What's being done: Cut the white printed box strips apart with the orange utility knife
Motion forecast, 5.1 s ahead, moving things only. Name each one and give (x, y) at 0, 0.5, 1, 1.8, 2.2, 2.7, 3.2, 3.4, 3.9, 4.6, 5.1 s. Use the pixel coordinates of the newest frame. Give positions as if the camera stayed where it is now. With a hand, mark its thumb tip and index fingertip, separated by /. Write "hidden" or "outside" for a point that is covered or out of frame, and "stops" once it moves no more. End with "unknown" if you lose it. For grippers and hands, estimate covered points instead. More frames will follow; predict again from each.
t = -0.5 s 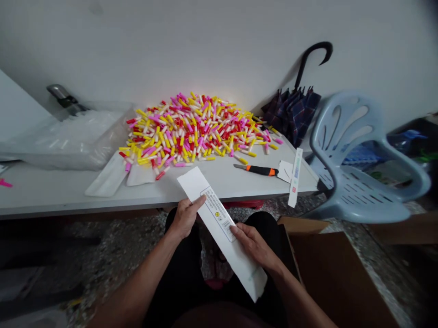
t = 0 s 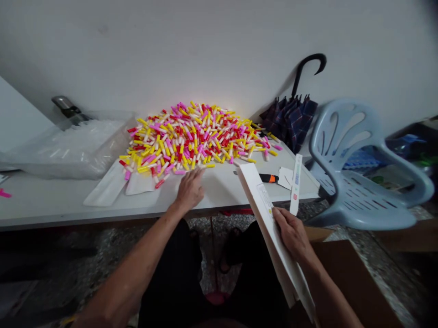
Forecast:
white printed box strip: (275, 235) (275, 234) (268, 235) (270, 236) (270, 235) (269, 235) (273, 239) (281, 243) (279, 239) (274, 241) (275, 243)
clear plastic sleeve: (205, 182) (198, 188) (200, 196) (202, 194) (199, 195) (192, 192) (194, 174) (194, 165) (188, 196) (194, 199) (195, 197)
left hand: (204, 186)/(205, 170) (192, 187)/(199, 183) (212, 208)/(203, 196) (206, 204)/(208, 199) (198, 198)/(199, 199) (194, 191)/(190, 191) (193, 165)/(187, 164) (190, 156)/(186, 155) (171, 181)/(166, 174) (204, 202)/(205, 202) (214, 227)/(212, 202)
right hand: (272, 208)/(266, 211) (278, 218)/(271, 222) (264, 222)/(265, 229) (267, 224)/(267, 230) (267, 224)/(269, 232) (267, 224)/(266, 229) (272, 223)/(271, 231) (280, 225)/(278, 233) (277, 226)/(276, 233) (272, 229)/(271, 235) (273, 229)/(273, 237)

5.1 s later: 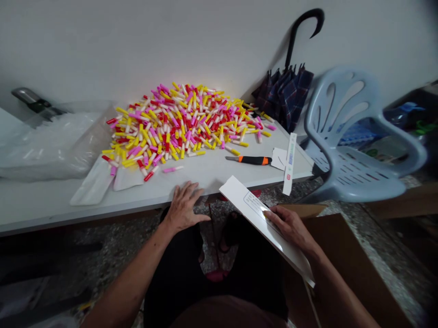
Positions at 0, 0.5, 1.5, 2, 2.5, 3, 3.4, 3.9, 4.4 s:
white printed box strip: (268, 224) (266, 225) (251, 235) (257, 236) (255, 242) (251, 243) (251, 247) (250, 255) (250, 256)
left hand: (208, 214)/(204, 190) (193, 192)/(195, 193) (198, 194)/(197, 193) (201, 194)/(202, 193) stops
right hand: (266, 211)/(266, 218) (264, 213)/(263, 218) (246, 216)/(249, 225) (253, 218)/(254, 227) (250, 221)/(252, 230) (248, 224)/(251, 233) (246, 224)/(248, 231) (222, 207)/(226, 216) (219, 211)/(219, 215)

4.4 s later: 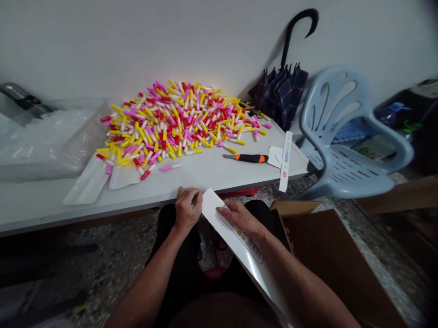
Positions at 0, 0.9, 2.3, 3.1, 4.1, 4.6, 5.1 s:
white printed box strip: (248, 251) (251, 248) (258, 247) (254, 245) (250, 248) (254, 244) (253, 242)
clear plastic sleeve: (187, 180) (190, 179) (192, 179) (194, 182) (195, 185) (198, 185) (195, 183)
left hand: (201, 192)/(202, 193) (205, 194)/(206, 195) (204, 196)/(207, 196) (188, 198)/(192, 205) (200, 196)/(201, 202) (203, 199)/(204, 204) (203, 199)/(206, 204)
right hand: (216, 208)/(217, 212) (222, 207)/(214, 202) (223, 214)/(216, 212) (226, 208)/(221, 209) (225, 219)/(221, 222) (228, 213)/(225, 216) (229, 210)/(228, 214)

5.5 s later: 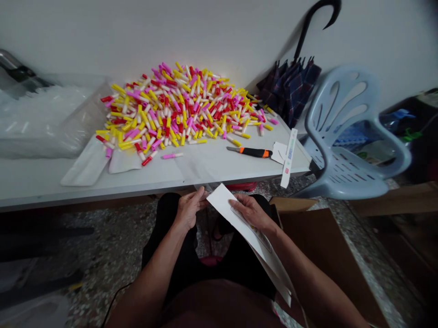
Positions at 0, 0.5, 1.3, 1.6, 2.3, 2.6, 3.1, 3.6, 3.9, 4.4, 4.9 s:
white printed box strip: (251, 236) (250, 235) (247, 235) (247, 236) (252, 241) (250, 244) (255, 255) (250, 261) (242, 252) (195, 212) (170, 229)
left hand: (206, 187)/(206, 194) (206, 188)/(205, 195) (208, 189)/(208, 196) (208, 190)/(207, 195) (193, 182)/(196, 191) (217, 198)/(222, 195) (225, 206)/(226, 207) (213, 202)/(215, 205) (206, 198)/(206, 196) (150, 150)/(154, 160) (149, 148)/(146, 162)
right hand: (230, 202)/(228, 205) (229, 201)/(227, 205) (226, 200)/(224, 202) (223, 199)/(223, 204) (233, 197)/(234, 206) (233, 201)/(232, 208) (237, 198)/(236, 211) (228, 203)/(235, 216) (224, 203)/(224, 212) (204, 232)/(196, 225) (181, 256)/(177, 267)

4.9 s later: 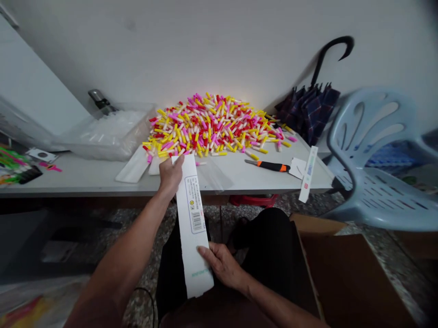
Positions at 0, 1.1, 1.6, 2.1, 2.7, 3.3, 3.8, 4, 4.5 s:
white printed box strip: (194, 223) (192, 186) (197, 180) stops
orange and black utility knife: hidden (264, 164) (277, 195) (269, 199) (267, 196) (259, 198) (254, 201) (252, 201) (247, 204)
left hand: (183, 156)/(179, 167) (244, 169)/(238, 170) (246, 176)/(243, 177) (245, 174)/(245, 175) (248, 181)/(248, 176) stops
right hand: (201, 248)/(196, 260) (268, 169)/(267, 161) (280, 194)/(276, 198) (273, 198)/(268, 202) (268, 192)/(264, 198) (261, 196)/(256, 202) (256, 200)/(250, 202) (254, 200)/(248, 203) (248, 202)/(243, 205)

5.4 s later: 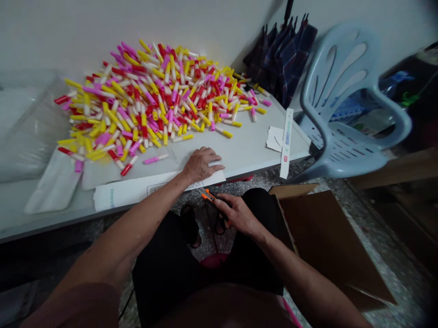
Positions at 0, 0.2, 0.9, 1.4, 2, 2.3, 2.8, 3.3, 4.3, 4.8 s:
white printed box strip: (159, 186) (165, 183) (172, 183) (171, 183) (172, 183) (173, 184) (172, 185) (173, 184) (184, 179) (187, 178)
orange and black utility knife: (213, 200) (220, 199) (223, 196) (222, 198) (216, 199) (211, 201) (201, 204) (194, 206) (205, 201) (203, 201)
left hand: (226, 166)/(222, 160) (200, 176)/(202, 167) (176, 186)/(184, 176) (177, 185)/(185, 175) (177, 185)/(185, 176) (176, 185)/(185, 175) (176, 184)/(186, 175) (177, 184)/(186, 175) (181, 181)/(186, 174) (162, 196)/(171, 181)
right hand: (216, 201)/(212, 201) (220, 198)/(216, 199) (224, 195)/(221, 197) (223, 197)/(218, 195) (215, 199)/(212, 197) (211, 202)/(208, 200) (201, 205)/(199, 204) (194, 208)/(193, 208) (205, 203)/(205, 200) (203, 206)/(201, 201)

